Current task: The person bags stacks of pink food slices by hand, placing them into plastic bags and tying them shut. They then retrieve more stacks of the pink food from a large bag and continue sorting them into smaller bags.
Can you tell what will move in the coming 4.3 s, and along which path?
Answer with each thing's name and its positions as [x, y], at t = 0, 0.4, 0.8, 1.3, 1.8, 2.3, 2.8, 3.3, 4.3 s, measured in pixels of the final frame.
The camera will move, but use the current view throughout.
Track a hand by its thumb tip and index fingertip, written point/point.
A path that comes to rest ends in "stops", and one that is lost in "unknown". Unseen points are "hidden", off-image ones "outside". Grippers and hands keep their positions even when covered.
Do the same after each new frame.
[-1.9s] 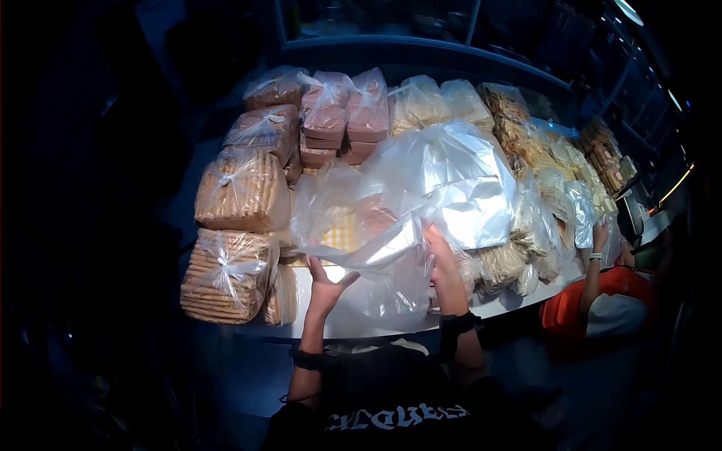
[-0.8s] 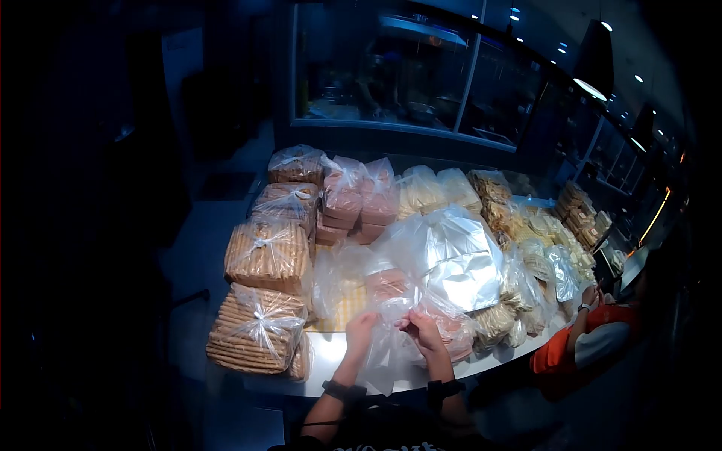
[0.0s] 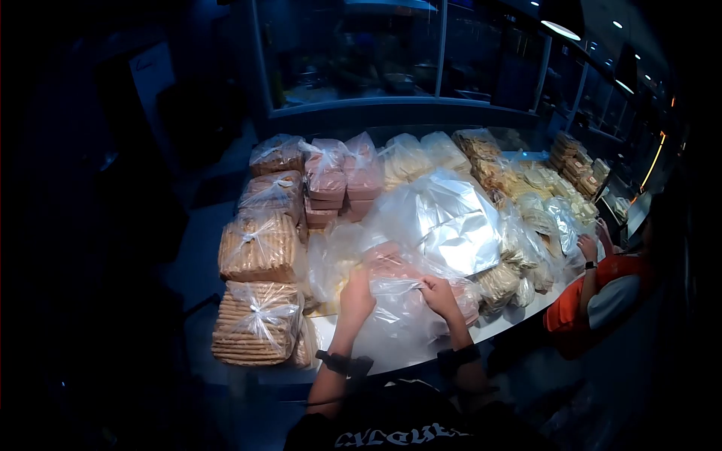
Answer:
empty clear plastic bag: [397, 316] [384, 306] [370, 319] [379, 305] [383, 285] [361, 315] [358, 334] [357, 328] [363, 318]
left hand: [370, 291]/[368, 269] [320, 292]/[317, 279] [337, 294]/[331, 291] [333, 295]/[322, 275] [321, 300]/[323, 292] [371, 330]/[369, 324] [339, 355]/[335, 350] [350, 348]/[340, 328] [348, 318]/[335, 310]
right hand: [416, 287]/[416, 286] [440, 280]/[434, 279] [389, 311]/[398, 301] [416, 316]/[423, 302] [387, 291]/[386, 286] [374, 332]/[366, 312] [388, 335]/[386, 328] [385, 329]/[378, 311] [388, 316]/[381, 319]

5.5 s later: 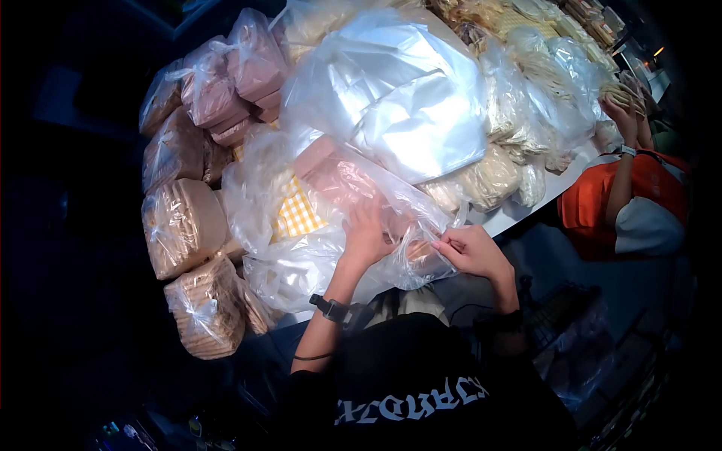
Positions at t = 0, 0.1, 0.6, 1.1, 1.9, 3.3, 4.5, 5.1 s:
large bag of pink slices: [378, 203] [380, 207] [373, 209] [364, 219] [345, 214] [352, 216] [346, 210] [367, 205]
stack of pink slices: hidden hidden hidden [351, 223] [377, 238] [345, 203] [409, 205] [492, 217]
left hand: [390, 232]/[375, 196] [383, 224]/[371, 189] [296, 177]/[298, 180] [267, 213]/[265, 194] [261, 254]/[260, 236] [245, 197]/[246, 184] [362, 258]/[360, 247] [379, 240]/[373, 231]
right hand: [437, 244]/[453, 255] [447, 229]/[463, 239] [450, 219]/[458, 221] [352, 212]/[359, 198] [384, 224]/[379, 221] [325, 218]/[328, 200] [406, 239]/[407, 185] [524, 236]/[493, 197]

